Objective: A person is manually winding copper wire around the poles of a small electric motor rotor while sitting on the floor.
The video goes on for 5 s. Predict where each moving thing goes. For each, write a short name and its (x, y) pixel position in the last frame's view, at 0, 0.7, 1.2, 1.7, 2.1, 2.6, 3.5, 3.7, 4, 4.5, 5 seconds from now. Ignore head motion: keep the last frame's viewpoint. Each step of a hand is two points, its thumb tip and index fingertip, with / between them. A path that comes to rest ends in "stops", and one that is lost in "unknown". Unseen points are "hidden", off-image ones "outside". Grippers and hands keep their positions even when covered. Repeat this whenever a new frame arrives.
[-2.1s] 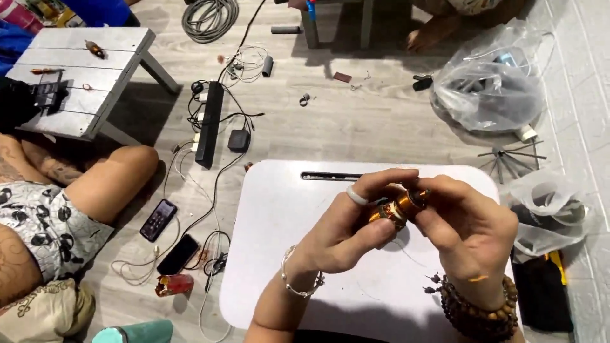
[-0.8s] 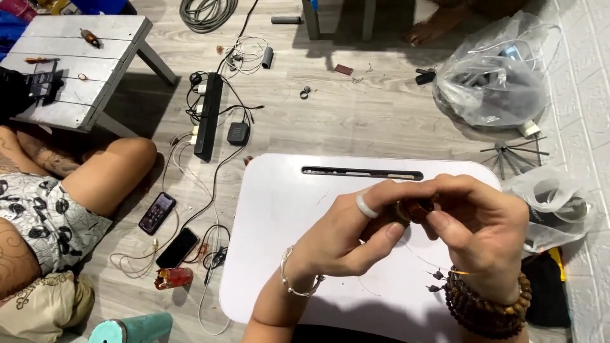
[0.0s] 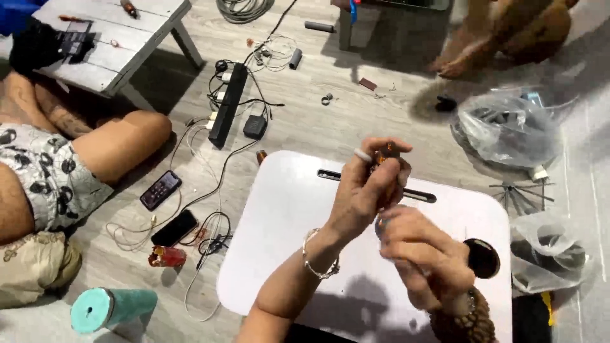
copper-wound motor rotor: (383, 170) (371, 177) (365, 170) (368, 163) (372, 173) (432, 213) (441, 212) (443, 214) (452, 216) (454, 216) (450, 212)
left hand: (394, 165)/(407, 148) (377, 162)/(393, 146) (374, 163)/(389, 146) (380, 166)/(393, 142) (387, 187)/(396, 155) (436, 209)/(444, 183) (444, 212)/(448, 189) (445, 213)/(450, 192) (450, 217)/(455, 197) (448, 221)/(459, 195) (446, 217)/(453, 190)
right hand: (395, 259)/(384, 255) (386, 248)/(381, 256) (385, 242)/(383, 252) (391, 245)/(389, 259) (468, 233)/(482, 189) (437, 226)/(459, 211) (448, 224)/(461, 218) (458, 226)/(464, 217) (465, 224)/(468, 219) (465, 224)/(468, 216) (463, 223)/(469, 211)

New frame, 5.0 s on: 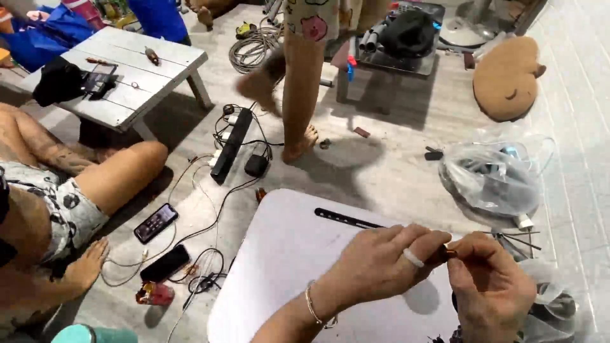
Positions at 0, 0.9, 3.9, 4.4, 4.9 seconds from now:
copper-wound motor rotor: (440, 253) (378, 216) hidden (342, 186) (338, 191)
left hand: (437, 259)/(442, 234) (390, 226)/(397, 193) (352, 177)/(357, 166) (344, 172)/(353, 150) (331, 168)/(346, 148)
right hand: (453, 267)/(457, 255) (392, 259)/(396, 216) (406, 191)/(393, 195) (377, 238)/(363, 260) (370, 243)/(364, 267)

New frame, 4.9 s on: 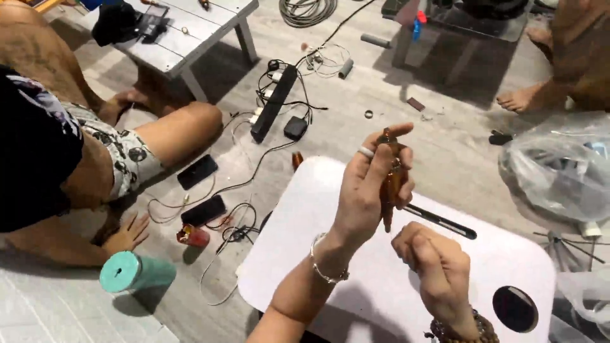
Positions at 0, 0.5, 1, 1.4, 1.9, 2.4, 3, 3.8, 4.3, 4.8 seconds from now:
copper-wound motor rotor: (391, 179) (370, 175) (372, 180) (370, 182) (373, 187) (365, 194) (362, 200) (399, 192) (407, 198) (400, 187)
left hand: (386, 151)/(408, 127) (361, 147)/(380, 120) (362, 151)/(381, 122) (361, 154)/(380, 124) (368, 166)/(385, 134) (353, 172)/(378, 140) (350, 180)/(372, 145) (394, 183)/(418, 137) (406, 192)/(430, 141) (422, 190)/(432, 145)
right hand: (418, 241)/(406, 266) (423, 235)/(418, 269) (408, 231)/(407, 257) (396, 244)/(388, 255) (386, 233)/(398, 257) (380, 226)/(394, 249) (402, 209)/(407, 229) (407, 248)/(404, 228) (414, 250)/(399, 245) (406, 246)/(395, 247)

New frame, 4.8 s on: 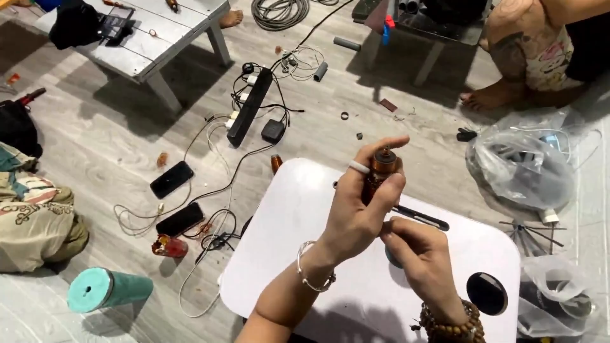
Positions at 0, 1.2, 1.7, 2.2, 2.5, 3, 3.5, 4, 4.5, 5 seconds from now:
copper-wound motor rotor: (380, 179) (371, 167) (359, 180) (368, 180) (369, 185) (392, 197) (398, 194) (383, 175) (383, 171) (379, 175)
thin copper wire strand: hidden (374, 225) (381, 229) (382, 238) (384, 236) (414, 218) (425, 208) (423, 220) (428, 249) (462, 235)
left hand: (401, 182)/(409, 138) (384, 170)/(398, 138) (359, 160)/(377, 127) (361, 159)/(376, 126) (362, 161)/(383, 130) (389, 170)/(417, 145) (404, 183)/(423, 151) (396, 173)/(407, 137) (404, 179)/(412, 141) (401, 185)/(410, 140)
right hand: (388, 239)/(377, 241) (379, 248)/(367, 249) (398, 237)/(385, 242) (387, 242)/(377, 253) (397, 238)/(385, 245) (432, 221)/(418, 221) (438, 214)/(430, 209) (452, 228)/(442, 227) (449, 258)/(439, 257) (493, 245)/(486, 246)

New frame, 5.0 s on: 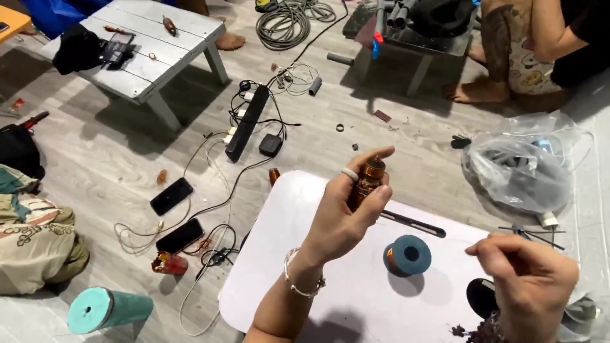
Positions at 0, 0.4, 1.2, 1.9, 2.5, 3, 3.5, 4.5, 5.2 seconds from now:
copper-wound motor rotor: (367, 186) (362, 194) (358, 199) (395, 208) (401, 192) (400, 191) (404, 196) (402, 192) (429, 207)
thin copper wire strand: (453, 242) (463, 222) (427, 231) hidden hidden (421, 226) (465, 237) hidden (450, 270)
left hand: (388, 194)/(395, 152) (356, 183)/(380, 147) (354, 189)/(375, 143) (399, 199)/(407, 149) (411, 216)/(405, 146) (405, 209)/(404, 147) (406, 237)/(407, 148) (401, 223)/(403, 147) (435, 253)/(433, 164)
right hand: (483, 251)/(477, 252) (483, 223)/(485, 222) (451, 244)/(442, 235) (398, 254)/(389, 257) (416, 240)/(406, 230) (438, 240)/(438, 209) (531, 246)/(512, 218) (425, 275)/(412, 271) (504, 280)/(485, 266)

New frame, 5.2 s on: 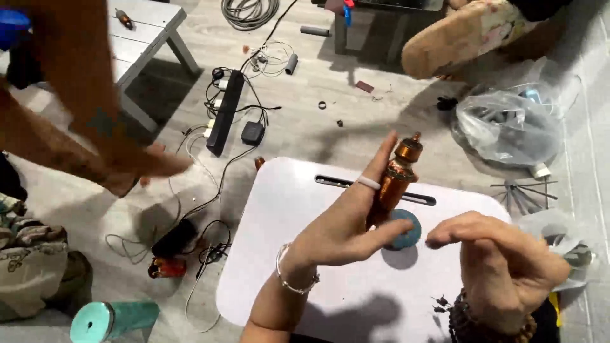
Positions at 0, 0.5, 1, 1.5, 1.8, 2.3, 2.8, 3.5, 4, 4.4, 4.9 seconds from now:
copper-wound motor rotor: (396, 179) (432, 210) (430, 213) (419, 208) (396, 174) (393, 171) (413, 182) (421, 191) (413, 187) (392, 173) (378, 169)
thin copper wire strand: (425, 242) (481, 193) (481, 203) (492, 205) (465, 198) (418, 187) (432, 185) (440, 178) (438, 209) (424, 225) (420, 223)
left hand: (407, 227)/(396, 132) (423, 236)/(445, 172) (422, 237)/(441, 181) (411, 228)/(438, 185) (394, 190)/(408, 145) (381, 193)/(400, 135) (391, 209)/(415, 150) (399, 212)/(425, 158) (402, 202)/(417, 147) (384, 192)/(391, 127) (372, 185)/(380, 126)
right hand: (480, 245)/(461, 233) (507, 195)/(496, 192) (521, 181)/(515, 182) (597, 191)/(578, 184) outside/(597, 183) (426, 202)/(420, 185) (429, 198)/(434, 187) (435, 199)/(438, 190) (462, 218)/(465, 212) (457, 241)/(461, 235) (470, 237)/(473, 231)

